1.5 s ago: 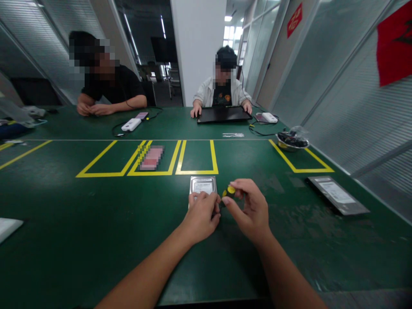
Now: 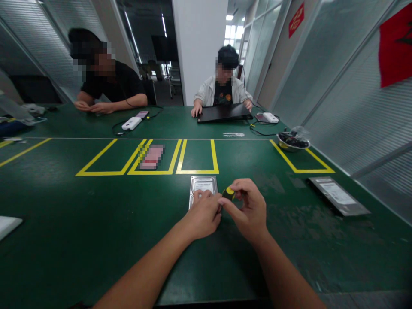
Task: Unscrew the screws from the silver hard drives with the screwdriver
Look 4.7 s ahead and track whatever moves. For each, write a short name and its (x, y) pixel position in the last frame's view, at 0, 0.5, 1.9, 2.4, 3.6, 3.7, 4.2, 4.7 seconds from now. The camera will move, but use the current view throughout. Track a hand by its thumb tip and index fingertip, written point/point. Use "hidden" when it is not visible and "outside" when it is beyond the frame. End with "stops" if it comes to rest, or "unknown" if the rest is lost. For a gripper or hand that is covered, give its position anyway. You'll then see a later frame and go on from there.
right hand: (223, 199)/(230, 190) (224, 199)/(227, 185) (227, 195)/(226, 183) (226, 197)/(223, 183) (229, 199)/(225, 186) (227, 199)/(227, 187) (225, 201)/(231, 189) (222, 200)/(225, 188)

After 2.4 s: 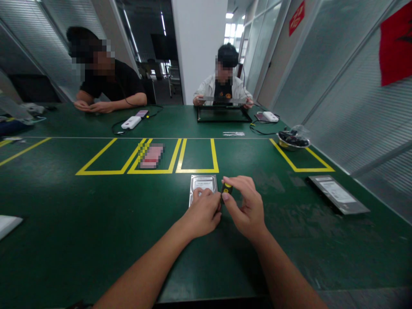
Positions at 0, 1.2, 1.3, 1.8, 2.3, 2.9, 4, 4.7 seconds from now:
black and yellow screwdriver: (226, 190) (225, 192) (224, 191) (228, 193) (227, 194) (251, 185) (258, 182) (252, 182)
left hand: (220, 212)/(223, 207) (220, 212)/(221, 209) (219, 212)/(220, 209) (220, 211)/(221, 208) (219, 212)/(221, 209) (217, 213)/(224, 203) (215, 207)/(218, 202) (183, 179)/(184, 179)
right hand: (226, 195)/(223, 181) (229, 197)/(225, 184) (227, 197)/(227, 186) (225, 199)/(231, 188) (222, 199)/(225, 186) (259, 179)/(261, 171) (267, 175)/(267, 173) (246, 178)/(252, 175)

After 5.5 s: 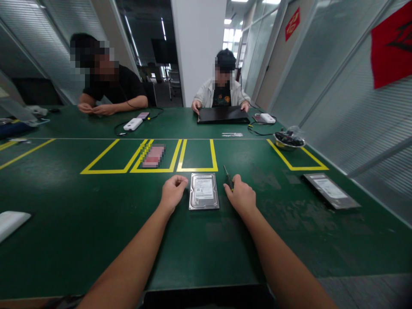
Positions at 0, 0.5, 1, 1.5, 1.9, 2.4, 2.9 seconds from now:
silver hard drive: (204, 191) (204, 191) (204, 191) (202, 190) (202, 192) (200, 197) (200, 198)
left hand: (187, 180)/(187, 182) (184, 187)/(189, 174) (187, 186)/(192, 171) (189, 187)/(192, 171) (189, 190)/(190, 170) (188, 202)/(187, 173) (186, 200)/(188, 173)
right hand: (227, 185)/(233, 183) (225, 186)/(231, 183) (221, 188)/(223, 183) (203, 202)/(212, 181) (196, 210)/(208, 184) (191, 217)/(205, 186) (199, 217)/(206, 188)

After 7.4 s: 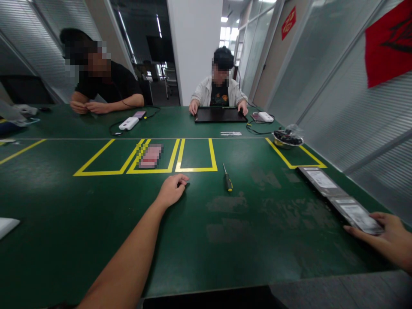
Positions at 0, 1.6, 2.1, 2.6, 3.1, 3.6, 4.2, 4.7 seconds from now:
silver hard drive: (356, 215) hidden (337, 194) (326, 196) stops
left hand: (183, 184)/(188, 181) (213, 200)/(210, 202) (268, 276)/(259, 274) (261, 273)/(257, 271) (262, 273)/(254, 270) stops

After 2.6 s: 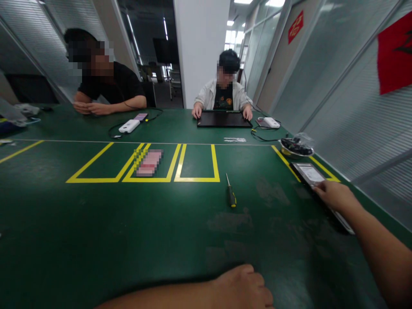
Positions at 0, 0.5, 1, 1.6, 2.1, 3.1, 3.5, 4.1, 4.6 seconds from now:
silver hard drive: (342, 217) (338, 216) (337, 216) (337, 217) (338, 216) (340, 215) (335, 205) (337, 205) (338, 204)
left hand: outside outside outside outside outside outside/(255, 299) stops

